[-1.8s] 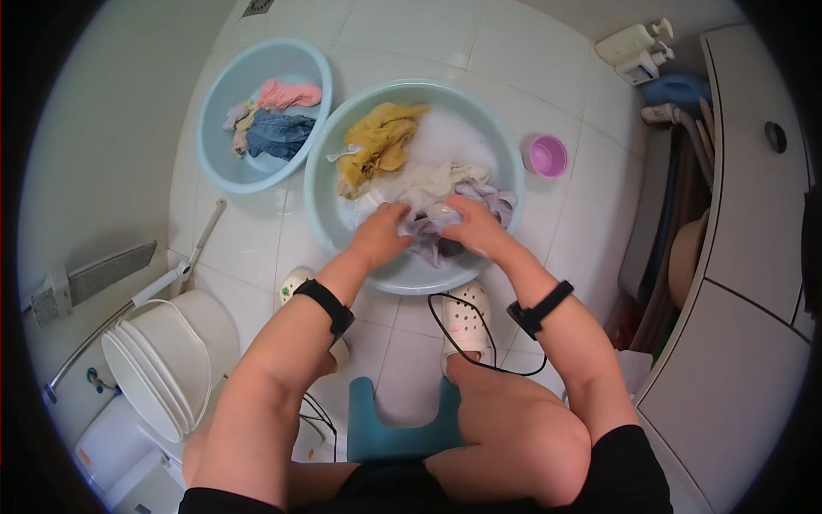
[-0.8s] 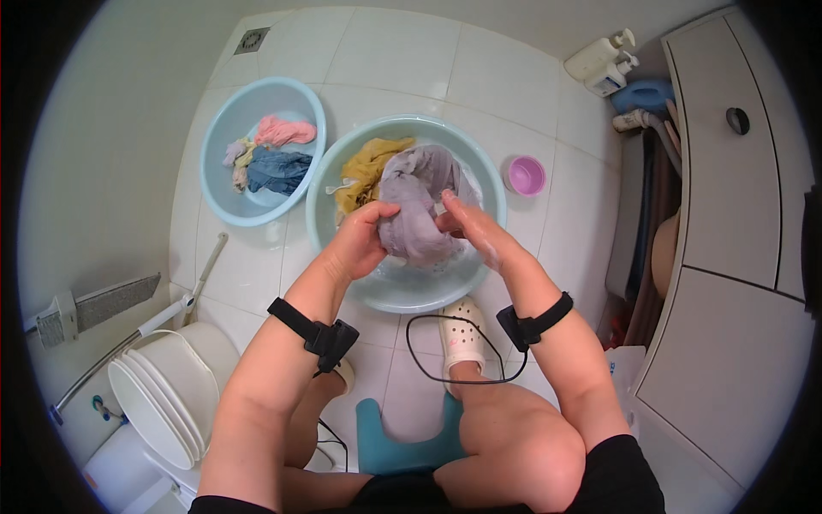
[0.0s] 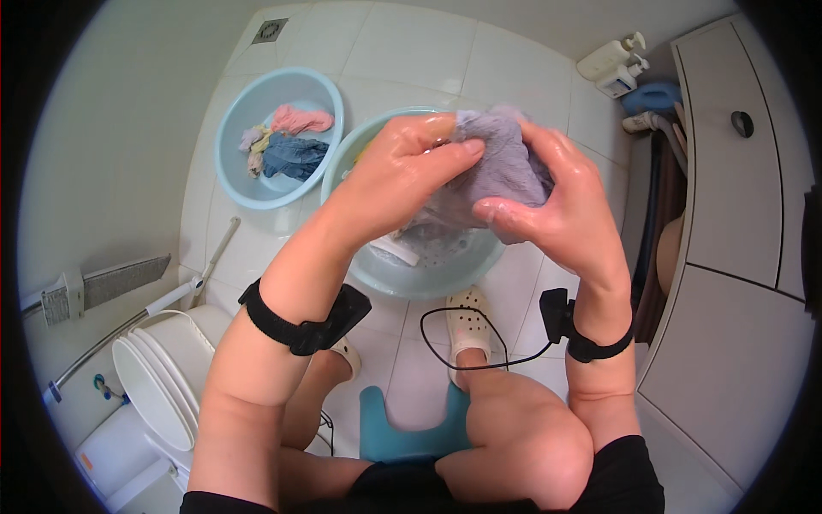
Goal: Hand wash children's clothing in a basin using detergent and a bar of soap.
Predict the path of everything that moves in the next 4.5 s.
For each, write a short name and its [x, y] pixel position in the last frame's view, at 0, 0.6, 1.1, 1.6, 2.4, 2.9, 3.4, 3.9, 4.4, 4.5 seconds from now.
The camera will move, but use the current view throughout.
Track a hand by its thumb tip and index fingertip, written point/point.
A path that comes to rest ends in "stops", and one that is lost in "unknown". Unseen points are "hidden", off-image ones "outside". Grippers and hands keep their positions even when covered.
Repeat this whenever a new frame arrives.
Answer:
lavender-gray garment: [495, 167] [481, 148] [406, 176] [399, 195] [392, 193] [425, 193] [409, 223] [431, 218] [419, 188] [415, 199]
white bar of soap: [396, 248] hidden hidden [410, 272] [493, 184] [389, 226] [440, 191] [478, 206] [405, 223] [412, 214]
left hand: [481, 148]/[493, 146] [357, 141]/[417, 180] [359, 192]/[367, 170] [334, 222]/[347, 199] [351, 202]/[368, 180] [368, 196]/[390, 197] [378, 173]/[400, 171] [410, 233]/[410, 202] [403, 206]/[428, 196] [405, 215]/[425, 208]
right hand: [509, 174]/[524, 139] [504, 157]/[491, 115] [409, 270]/[409, 252] [391, 277]/[395, 260] [472, 224]/[487, 165] [375, 244]/[384, 188] [418, 196]/[433, 157] [478, 190]/[452, 175] [389, 257]/[392, 204] [395, 242]/[406, 195]

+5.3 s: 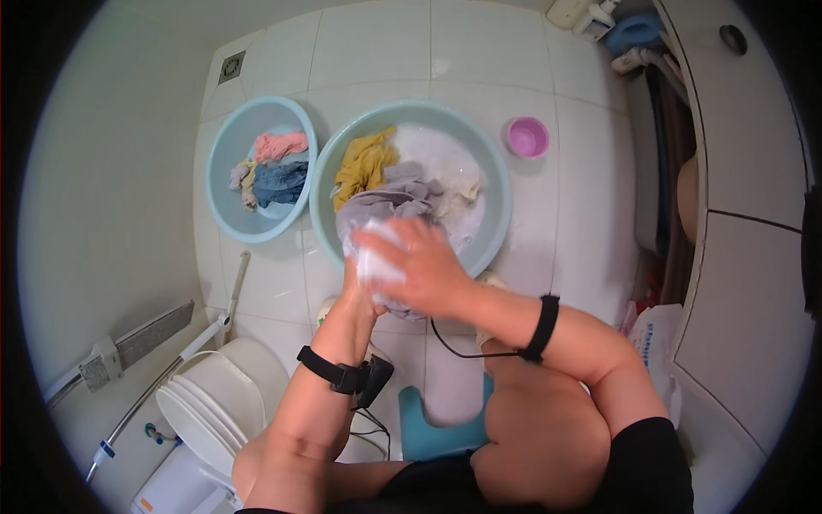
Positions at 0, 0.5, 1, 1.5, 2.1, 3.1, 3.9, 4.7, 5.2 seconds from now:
lavender-gray garment: [389, 208] [385, 206] [406, 259] [390, 246] [394, 267] [404, 245] [393, 295] [380, 249] [407, 245]
white bar of soap: [379, 254] [376, 251] [449, 199] [410, 191] [387, 191] [466, 177] [367, 202] [455, 201] [413, 168]
left hand: [371, 224]/[403, 220] [368, 221]/[399, 217] [362, 231]/[402, 214] [378, 208]/[408, 196] [364, 211]/[399, 190] [378, 229]/[416, 205] [353, 215]/[371, 200] [312, 218]/[346, 197] [364, 209]/[403, 199]
right hand: [379, 271]/[365, 228] [382, 274]/[364, 229] [460, 170]/[428, 171] [404, 216]/[401, 161] [370, 238]/[359, 190] [456, 166]/[442, 152] [372, 240]/[361, 183] [462, 183]/[440, 181] [421, 189]/[419, 153]

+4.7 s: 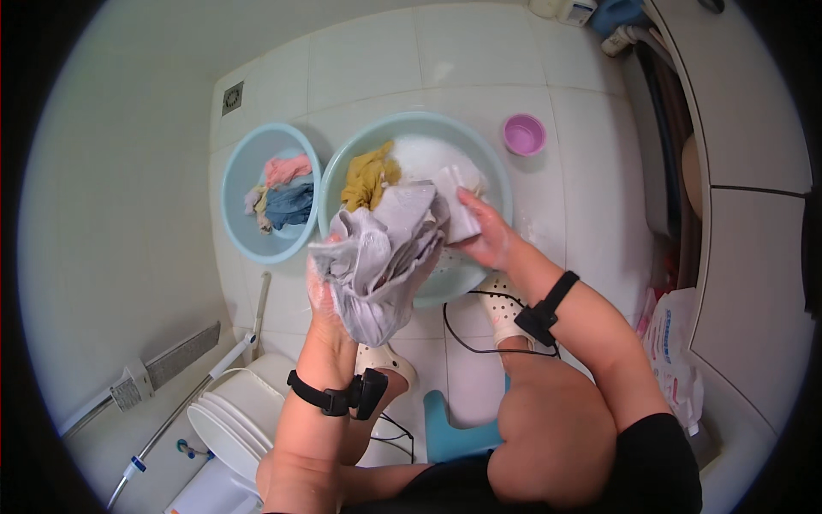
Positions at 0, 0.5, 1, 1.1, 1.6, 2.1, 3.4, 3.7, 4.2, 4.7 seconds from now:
lavender-gray garment: [383, 260] [410, 254] [402, 262] [398, 263] [407, 274] [398, 272] [398, 283] [407, 281] [376, 251] [388, 253]
white bar of soap: [456, 206] [407, 180] [409, 190] [418, 199] [384, 204] [366, 241] [375, 200] [385, 189] [432, 244] [403, 212]
left hand: [317, 237]/[347, 215] [364, 224]/[404, 210] [389, 238]/[388, 217] [386, 236]/[386, 215] [371, 226]/[386, 214] [350, 224]/[366, 211] [355, 228]/[370, 214] [365, 230]/[375, 219] [319, 211]/[356, 190] [376, 242]/[385, 233]
right hand: [460, 188]/[440, 188] [415, 199]/[413, 165] [417, 221]/[411, 169] [425, 237]/[414, 176] [381, 239]/[377, 183] [365, 263]/[353, 210] [362, 245]/[354, 190] [365, 254]/[355, 202] [419, 199]/[396, 201] [396, 230]/[402, 176]

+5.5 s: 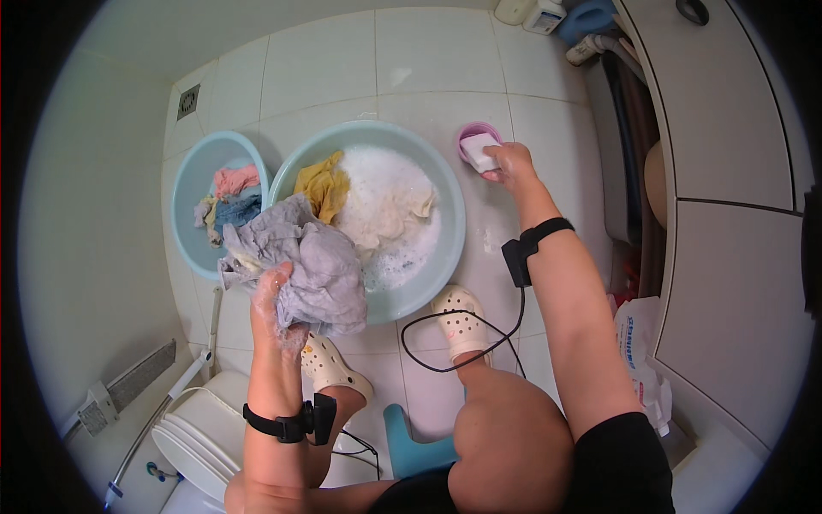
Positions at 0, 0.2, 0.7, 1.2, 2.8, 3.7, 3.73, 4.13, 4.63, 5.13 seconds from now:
lavender-gray garment: [302, 263] [306, 265] [321, 257] [309, 260] [312, 253] [313, 255] stops
white bar of soap: [482, 152] [485, 148] [484, 160] [503, 183] [462, 139] [477, 140] [475, 142] [468, 143] [468, 145] [467, 151]
small pink cup: [477, 140] [477, 140] [477, 140] [477, 140] [445, 141] [462, 154] stops
left hand: [281, 271]/[289, 257] [286, 269]/[297, 255] [296, 260]/[314, 237] [290, 259]/[306, 240] [286, 253]/[305, 232] [288, 251]/[308, 230] [288, 251]/[308, 230] [288, 252]/[307, 232] [285, 250]/[306, 229] [285, 251]/[310, 224]
right hand: [483, 150]/[489, 149] [492, 144]/[501, 144] [382, 194]/[377, 184] [499, 189]/[514, 169] [463, 161]/[460, 126] [478, 154]/[487, 130] [478, 156]/[486, 134] [477, 155]/[482, 138] [465, 152]/[475, 122] [396, 198]/[398, 165]

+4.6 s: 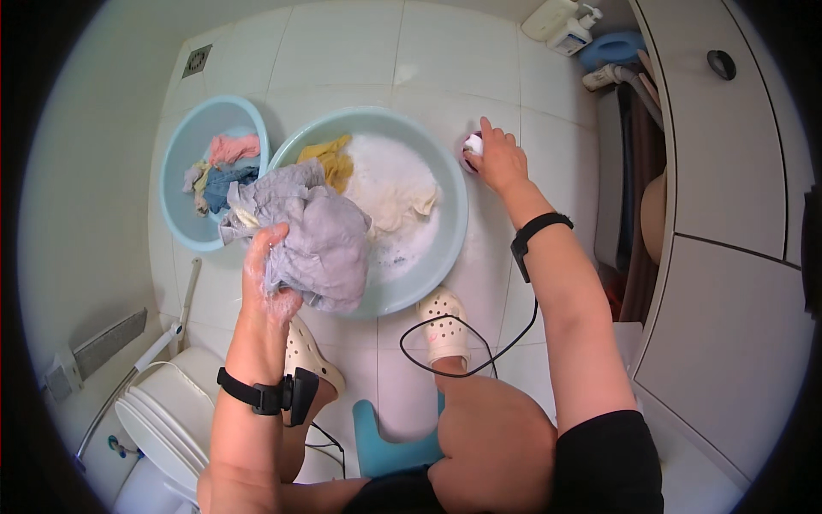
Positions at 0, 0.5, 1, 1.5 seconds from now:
lavender-gray garment: [306, 234] [313, 233] [332, 198] [301, 195]
left hand: [278, 227]/[302, 209] [278, 228]/[307, 204] [290, 195]/[315, 188] [246, 196]/[240, 144]
right hand: [469, 156]/[483, 127] [399, 190]/[404, 158] [368, 176]/[354, 152] [313, 137]/[298, 102]

